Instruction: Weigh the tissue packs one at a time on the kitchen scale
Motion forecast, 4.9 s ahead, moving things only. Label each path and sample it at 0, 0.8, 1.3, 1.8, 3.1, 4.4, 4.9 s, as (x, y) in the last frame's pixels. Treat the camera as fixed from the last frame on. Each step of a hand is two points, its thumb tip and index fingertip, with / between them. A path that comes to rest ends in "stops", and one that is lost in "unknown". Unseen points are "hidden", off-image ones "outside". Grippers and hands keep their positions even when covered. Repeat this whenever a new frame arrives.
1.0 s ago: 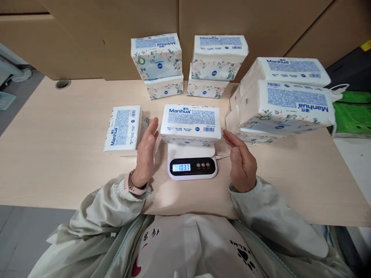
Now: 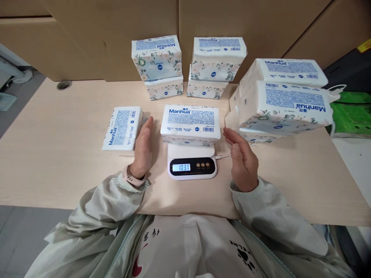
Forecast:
white Manhua tissue pack: (190, 124) (138, 125) (128, 130) (128, 130) (128, 130) (135, 125) (122, 107)
white Manhua tissue pack: (123, 130) (123, 130) (123, 130) (75, 133) (198, 128) stops
right hand: (232, 147)/(227, 129) (162, 118)/(155, 100) (143, 100)/(138, 97) (61, 94)/(88, 107) (234, 146)/(232, 128) (238, 144)/(233, 130) (239, 144)/(231, 130)

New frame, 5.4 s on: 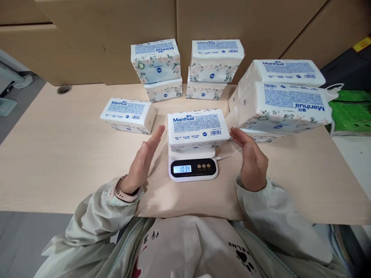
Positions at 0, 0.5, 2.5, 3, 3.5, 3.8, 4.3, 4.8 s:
white Manhua tissue pack: (198, 129) (196, 130) (125, 137) stops
white Manhua tissue pack: (155, 61) (155, 61) (193, 125) stops
left hand: (144, 141)/(165, 127) (152, 145)/(170, 124) (171, 143)/(176, 114) (157, 149)/(160, 127) (157, 149)/(161, 127) (157, 148)/(163, 127) (160, 148)/(165, 127) (161, 147)/(166, 125)
right hand: (245, 144)/(235, 129) (226, 148)/(222, 124) (218, 141)/(218, 119) (239, 142)/(229, 127) stops

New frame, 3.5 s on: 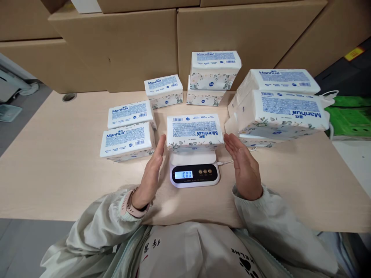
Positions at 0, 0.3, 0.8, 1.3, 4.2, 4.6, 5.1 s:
white Manhua tissue pack: (163, 90) (163, 90) (163, 90) (163, 90) (193, 82) (193, 138) (193, 136)
left hand: (159, 154)/(163, 133) (159, 154)/(164, 133) (162, 154)/(166, 133) (163, 153)/(168, 131) (179, 104)/(158, 58) (187, 161)/(172, 132) (164, 170)/(150, 142)
right hand: (240, 148)/(229, 134) (241, 147)/(230, 134) (241, 148)/(229, 135) (241, 147)/(229, 134) (216, 117)/(215, 62) (215, 161)/(221, 132) (247, 158)/(244, 140)

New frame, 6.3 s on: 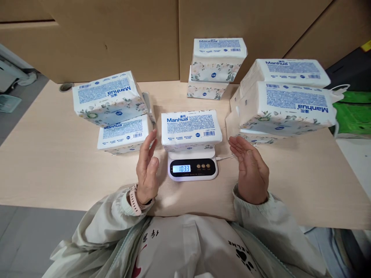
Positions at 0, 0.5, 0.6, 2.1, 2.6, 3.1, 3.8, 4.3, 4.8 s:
white Manhua tissue pack: (191, 130) (191, 130) (191, 130) (115, 108) (118, 85) stops
white Manhua tissue pack: (217, 59) (217, 59) (217, 59) (217, 59) (217, 59) (214, 57) (192, 116) (192, 126) (192, 126)
left hand: (157, 158)/(153, 133) (154, 152)/(155, 132) (159, 152)/(163, 130) (121, 138)/(119, 109) unknown
right hand: (248, 148)/(237, 138) (247, 148)/(237, 137) (231, 149)/(227, 131) (134, 127)/(136, 87) unknown

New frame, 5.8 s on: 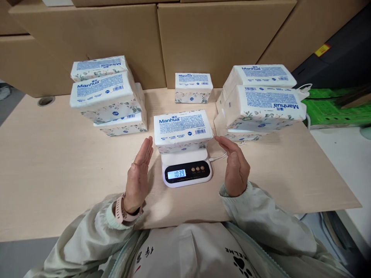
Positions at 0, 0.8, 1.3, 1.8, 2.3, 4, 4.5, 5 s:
white Manhua tissue pack: (193, 87) (193, 87) (193, 87) (193, 87) (193, 87) (193, 87) (192, 89) (184, 101)
left hand: (131, 161)/(148, 141) (131, 160)/(146, 140) (131, 161)/(148, 140) (133, 162)/(148, 140) (134, 162)/(148, 140) (90, 158)/(64, 147) unknown
right hand: (230, 154)/(219, 139) (230, 154)/(218, 139) (235, 152)/(220, 139) (234, 151)/(220, 139) (234, 150)/(219, 138) (134, 145)/(133, 130) (210, 86)/(213, 78) (207, 108)/(209, 92)

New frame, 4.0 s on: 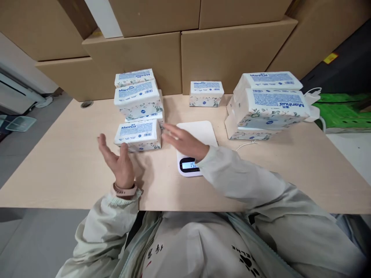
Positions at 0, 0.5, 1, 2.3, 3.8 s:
white Manhua tissue pack: (206, 93) (206, 93) (200, 99) (198, 129) (198, 129)
right hand: (160, 133)/(157, 123) (223, 89)/(225, 84) (220, 105)/(222, 93) (245, 143)/(236, 130) (271, 162)/(256, 140)

